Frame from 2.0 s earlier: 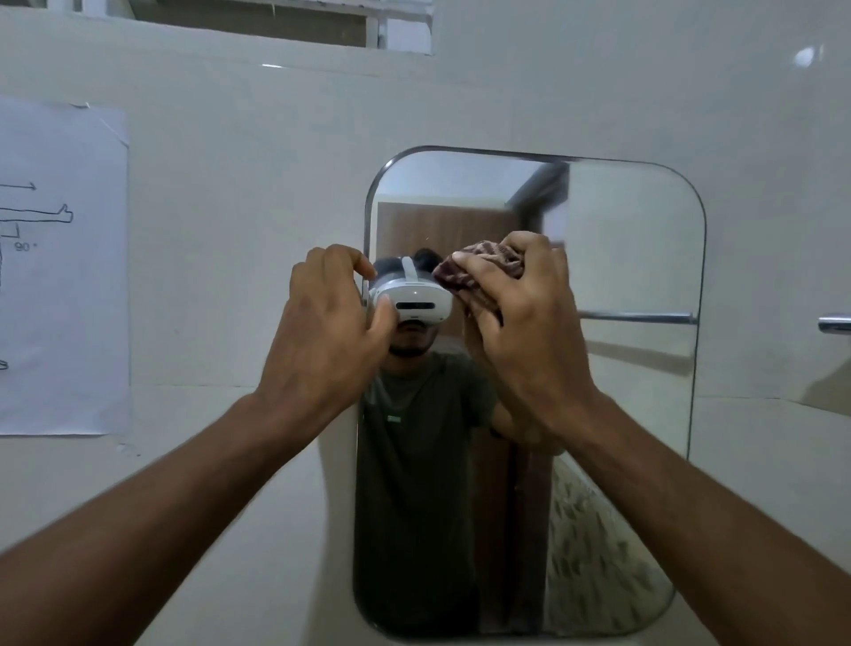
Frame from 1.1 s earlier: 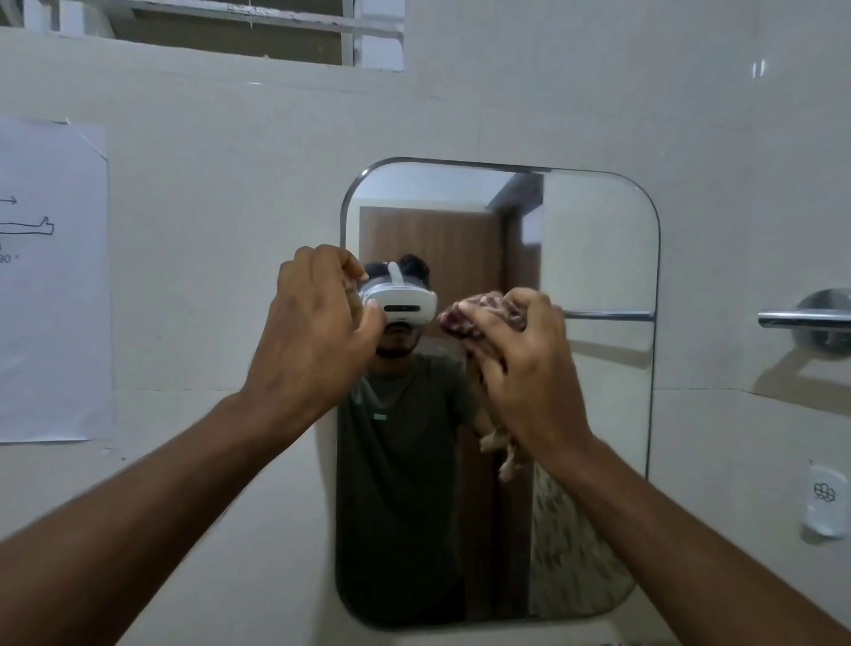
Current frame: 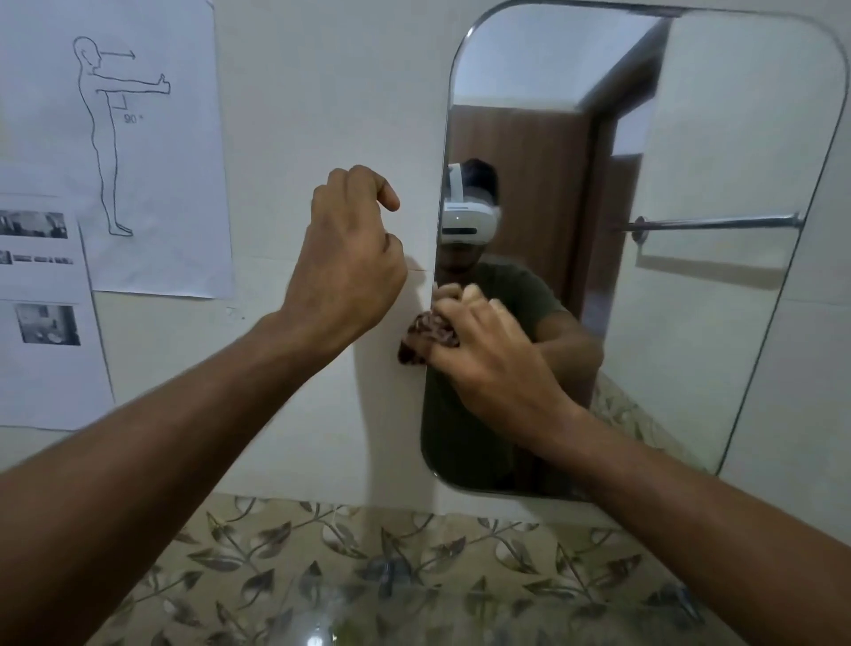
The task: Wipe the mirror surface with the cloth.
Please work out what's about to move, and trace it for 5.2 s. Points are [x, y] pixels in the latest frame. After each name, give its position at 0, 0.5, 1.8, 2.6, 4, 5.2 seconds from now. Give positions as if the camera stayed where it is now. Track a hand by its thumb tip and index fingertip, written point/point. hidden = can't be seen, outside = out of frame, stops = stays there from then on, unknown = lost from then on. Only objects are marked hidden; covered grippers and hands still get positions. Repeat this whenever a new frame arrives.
brown and maroon patterned cloth: [429, 336] [443, 338] [442, 376] [468, 431] [670, 483] [552, 276]
left hand: [378, 231]/[388, 200] [402, 289]/[405, 268] [406, 334]/[409, 317] [441, 376]/[427, 361] [600, 485]/[580, 449] [474, 322]/[475, 293]
right hand: [439, 353]/[420, 328] [449, 360]/[431, 331] [451, 400]/[435, 378] [476, 457]/[453, 434] [657, 482]/[686, 469] [552, 296]/[551, 256]

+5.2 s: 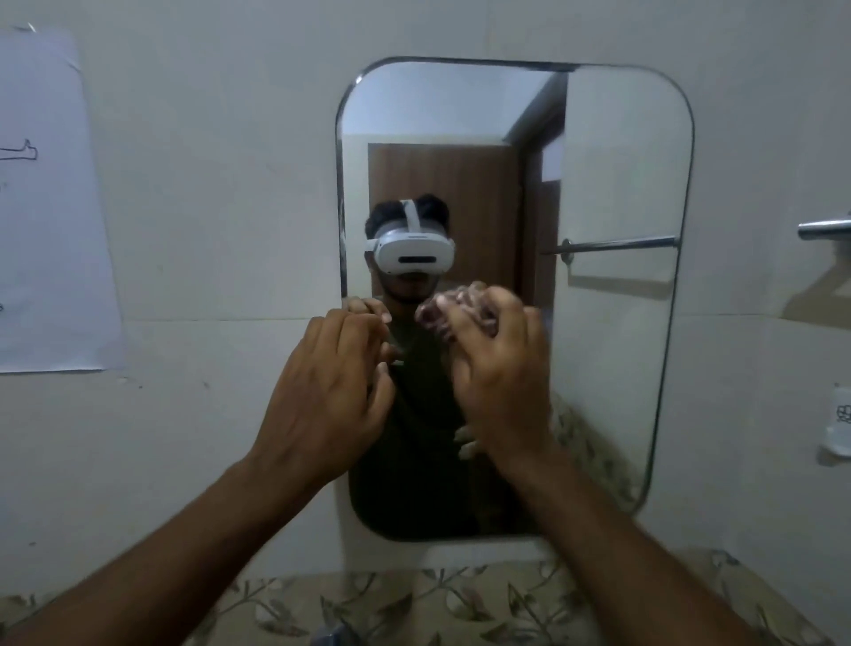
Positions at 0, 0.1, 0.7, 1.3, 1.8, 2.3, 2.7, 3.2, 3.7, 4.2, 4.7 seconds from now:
brown and maroon patterned cloth: [460, 313] [480, 251] [447, 148] [375, 92] [378, 92] [417, 95] [379, 208] [358, 326] [358, 400] [380, 483] [432, 516]
left hand: [385, 367]/[382, 339] [383, 352]/[375, 324] [363, 331]/[347, 311] [344, 292]/[329, 268] [334, 219]/[317, 193] [338, 239]/[323, 212] [340, 272]/[326, 251] [323, 344]/[317, 328] [314, 409]/[322, 382] [348, 472]/[350, 446] [404, 528]/[410, 502]
right hand: [463, 332]/[457, 294] [476, 274]/[479, 235] [443, 172]/[446, 128] [381, 121]/[376, 80] [382, 120]/[376, 77] [414, 106]/[419, 65] [378, 238]/[374, 196] [368, 343]/[353, 311] [364, 416]/[354, 389] [377, 500]/[366, 483] [430, 536]/[416, 513]

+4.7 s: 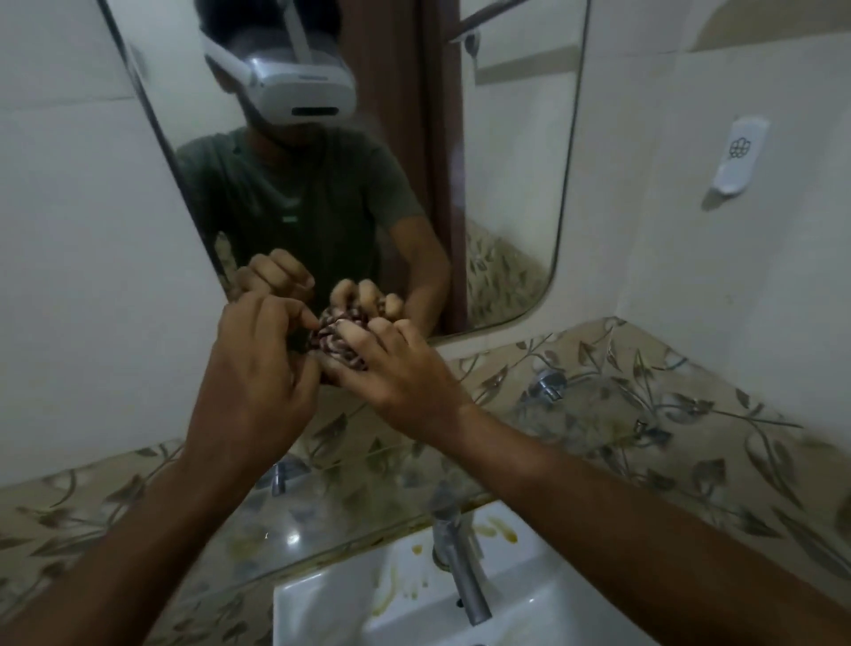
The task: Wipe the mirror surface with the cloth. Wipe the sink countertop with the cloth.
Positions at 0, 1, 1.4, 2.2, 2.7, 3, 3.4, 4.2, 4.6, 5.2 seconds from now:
brown and maroon patterned cloth: [343, 340] [521, 293] [463, 322] [592, 389] [588, 403] [587, 383] [598, 379] [595, 384] [591, 382] [579, 416]
left hand: [311, 353]/[310, 327] [438, 351]/[449, 323] [439, 353]/[439, 327] [525, 389]/[537, 366] [549, 417]/[559, 398] [546, 418]/[553, 398] [549, 412]/[556, 389] [557, 419]/[559, 392] [547, 416]/[554, 385] [523, 423]/[530, 392]
right hand: [345, 358]/[326, 340] [508, 301]/[530, 277] [456, 333]/[461, 305] [581, 384]/[588, 354] [596, 416]/[591, 397] [608, 400]/[604, 393] [615, 394]/[617, 396] [604, 399]/[600, 380] [606, 400]/[605, 386] [602, 447]/[579, 410]

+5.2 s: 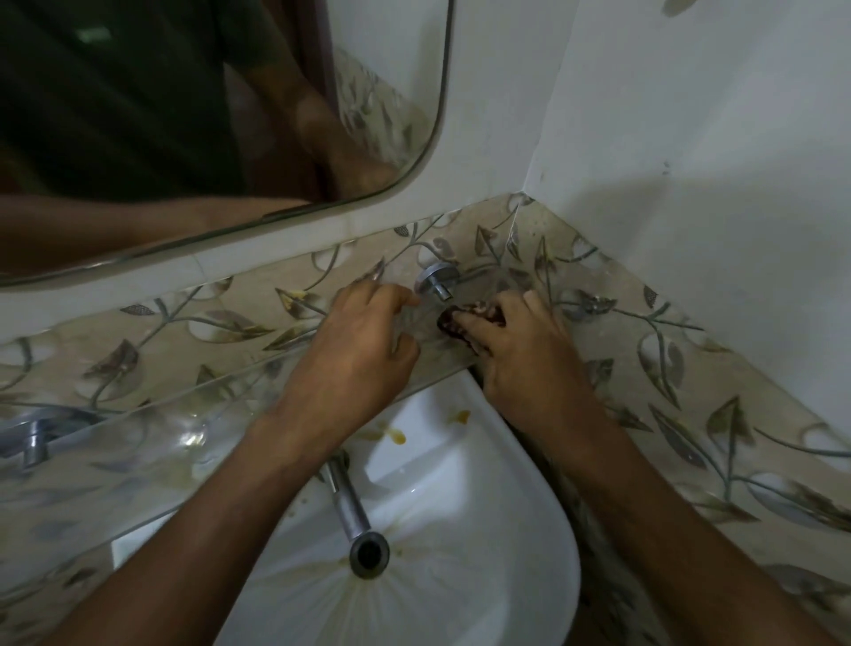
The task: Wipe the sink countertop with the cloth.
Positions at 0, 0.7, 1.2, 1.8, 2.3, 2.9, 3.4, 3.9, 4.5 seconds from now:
brown and maroon patterned cloth: [471, 321] [442, 308] [495, 313] [500, 289] [445, 311] [401, 335] [393, 338] [416, 352] [481, 303]
left hand: [402, 336]/[413, 297] [387, 342]/[392, 300] [394, 346]/[407, 303] [405, 344]/[418, 301] [379, 341]/[383, 302] [365, 352]/[360, 314] [352, 360]/[343, 315] [365, 356]/[357, 310] [434, 353]/[434, 308]
right hand: [494, 355]/[472, 314] [461, 335]/[446, 311] [515, 339]/[510, 333] [509, 308]/[504, 305] [454, 330]/[447, 308] [430, 343]/[401, 317] [414, 345]/[388, 323] [426, 357]/[413, 337] [502, 320]/[498, 302]

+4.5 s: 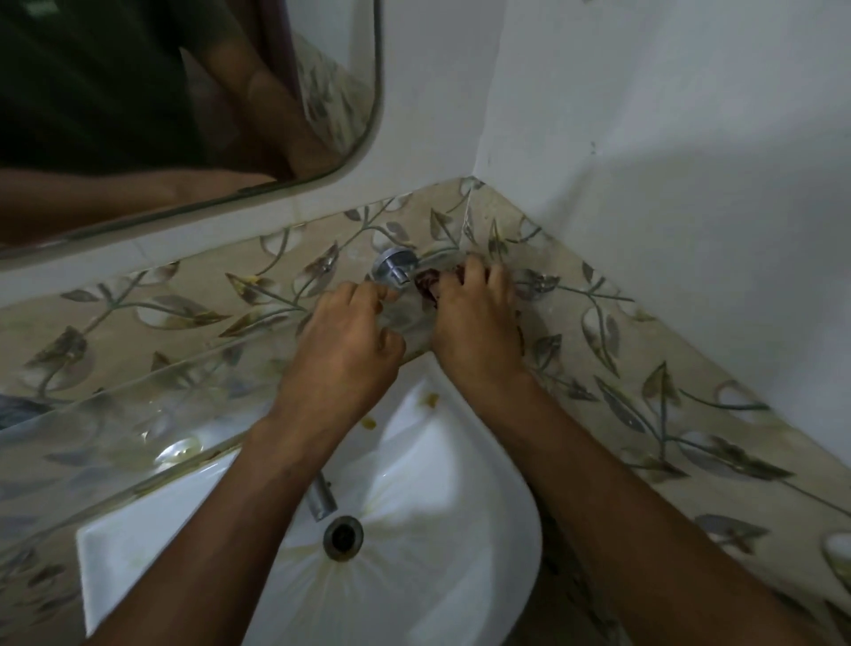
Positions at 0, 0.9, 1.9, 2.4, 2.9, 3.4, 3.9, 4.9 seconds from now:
brown and maroon patterned cloth: [436, 284] [395, 293] [328, 304] [306, 323] [272, 350] [257, 393] [285, 392] [385, 321]
left hand: [388, 332]/[388, 289] [325, 334]/[319, 292] [243, 359]/[236, 321] [211, 377]/[203, 339] [198, 384]/[192, 346] [188, 394]/[181, 356] [225, 390]/[219, 352] [253, 368]/[260, 332]
right hand: [455, 299]/[452, 283] [391, 316]/[400, 284] [348, 324]/[325, 289] [329, 343]/[304, 308] [292, 365]/[262, 335] [279, 401]/[229, 379] [316, 402]/[266, 377] [406, 349]/[384, 309]

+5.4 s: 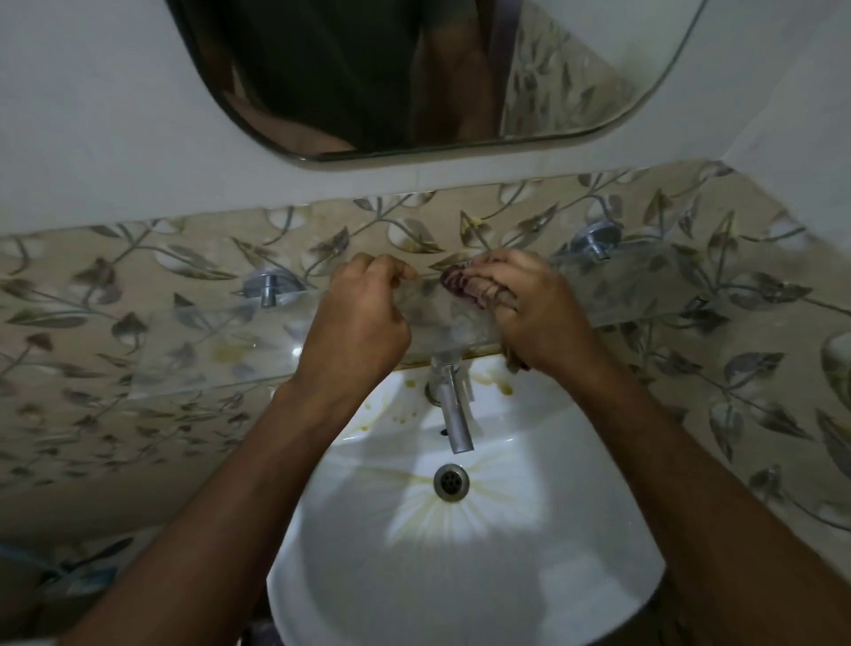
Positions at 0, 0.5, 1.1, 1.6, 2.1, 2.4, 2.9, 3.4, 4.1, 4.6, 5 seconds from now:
brown and maroon patterned cloth: [479, 288] [462, 286] [400, 314] [378, 347] [365, 346] [450, 308] [391, 312] [342, 308] [302, 332] [274, 314] [242, 321]
left hand: [374, 314]/[404, 274] [342, 324]/[371, 274] [357, 313]/[367, 280] [323, 317]/[326, 297] [304, 317]/[312, 302] [305, 327]/[311, 311] [222, 345]/[222, 327] [178, 376]/[162, 347] [151, 389]/[131, 359] [148, 387]/[114, 356] [143, 399]/[107, 367]
right hand: [500, 300]/[475, 276] [477, 293]/[455, 268] [410, 324]/[390, 307] [396, 357]/[369, 335] [394, 357]/[363, 330] [472, 328]/[445, 294] [408, 322]/[385, 295] [359, 323]/[335, 296] [322, 333]/[282, 326] [290, 323]/[264, 298] [262, 330]/[225, 304]

